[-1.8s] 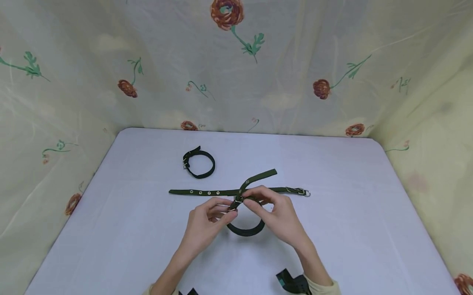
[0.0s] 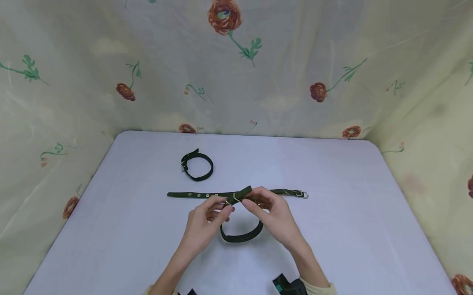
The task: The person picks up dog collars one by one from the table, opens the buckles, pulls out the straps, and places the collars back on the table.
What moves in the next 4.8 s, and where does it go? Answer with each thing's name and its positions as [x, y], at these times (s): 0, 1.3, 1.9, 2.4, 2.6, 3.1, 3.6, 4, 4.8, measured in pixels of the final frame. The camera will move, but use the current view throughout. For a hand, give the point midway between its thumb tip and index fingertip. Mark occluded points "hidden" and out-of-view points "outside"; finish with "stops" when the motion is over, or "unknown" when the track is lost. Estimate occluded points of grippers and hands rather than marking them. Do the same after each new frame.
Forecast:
green dog collar: [242, 221] [242, 222] [243, 223] [243, 222] [243, 225] [241, 232] [240, 226] [236, 210] [236, 212]
left hand: [242, 201] [242, 200] [242, 201] [238, 202] [235, 203] [211, 193] [198, 199] [192, 202] [194, 207]
right hand: [251, 196] [252, 196] [251, 196] [256, 193] [262, 188] [286, 185] [297, 193] [301, 200] [301, 206]

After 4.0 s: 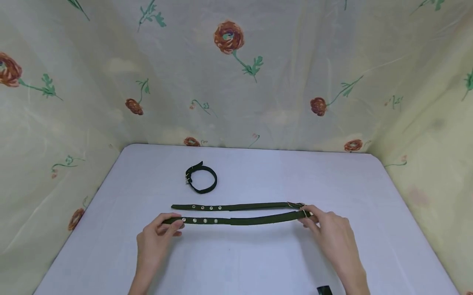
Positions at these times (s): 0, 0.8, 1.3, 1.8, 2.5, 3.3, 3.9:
left hand: [196, 212] [197, 218] [193, 217] [193, 217] [202, 195] [199, 180] [202, 178]
right hand: [304, 211] [305, 217] [301, 219] [303, 219] [275, 195] [234, 174] [227, 179]

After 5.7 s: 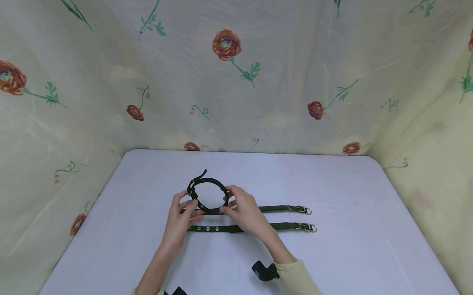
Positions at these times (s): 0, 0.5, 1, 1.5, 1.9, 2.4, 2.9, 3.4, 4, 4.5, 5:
black dog collar: [208, 195] [222, 213] [241, 246] [244, 236] [243, 235] [242, 239] [240, 240] [239, 236] [241, 238] [244, 237] [245, 238]
left hand: [206, 192] [217, 203] [230, 220] [237, 224] [237, 223] [239, 225] [240, 224] [241, 222] [243, 222] [236, 219] [243, 219]
right hand: [232, 195] [241, 214] [248, 226] [254, 217] [254, 218] [245, 226] [246, 224] stops

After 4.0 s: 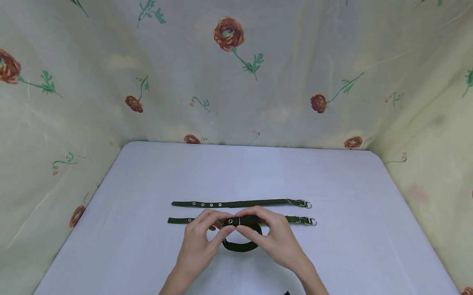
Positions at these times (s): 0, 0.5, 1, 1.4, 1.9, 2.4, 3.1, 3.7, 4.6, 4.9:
black dog collar: [242, 233] [246, 232] [246, 233] [245, 233] [246, 233] [246, 234] [245, 228] [240, 227] [236, 224] [236, 225]
left hand: [244, 217] [237, 214] [245, 214] [244, 215] [234, 210] [230, 208] [241, 215] [239, 214] [244, 215] [245, 214]
right hand: [246, 216] [249, 215] [246, 217] [245, 218] [250, 214] [250, 216] [255, 209] stops

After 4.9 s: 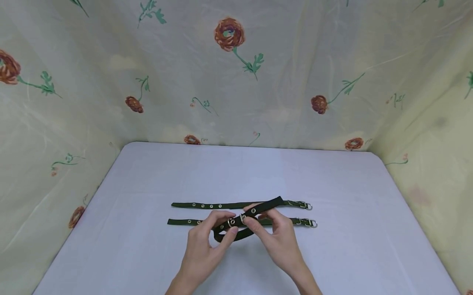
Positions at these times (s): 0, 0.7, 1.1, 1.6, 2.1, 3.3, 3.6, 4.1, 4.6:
black dog collar: [236, 226] [234, 228] [233, 229] [236, 233] [238, 239] [243, 228] stops
right hand: [254, 210] [250, 214] [250, 214] [248, 217] [247, 222] [256, 212] [254, 214] [254, 215] [262, 206]

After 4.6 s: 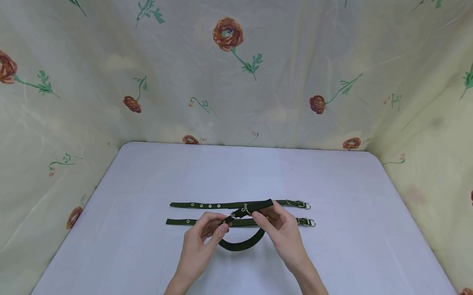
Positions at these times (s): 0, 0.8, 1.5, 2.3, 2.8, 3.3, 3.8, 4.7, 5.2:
black dog collar: [241, 230] [240, 237] [241, 236] [242, 236] [240, 239] [242, 242] [240, 241] [231, 205] [237, 195]
left hand: [238, 217] [244, 215] [242, 217] [240, 216] [242, 215] [234, 212] [208, 201] [173, 193] [177, 188]
right hand: [261, 206] [254, 210] [256, 211] [258, 210] [254, 213] [265, 203] [286, 196] [300, 198] [299, 193]

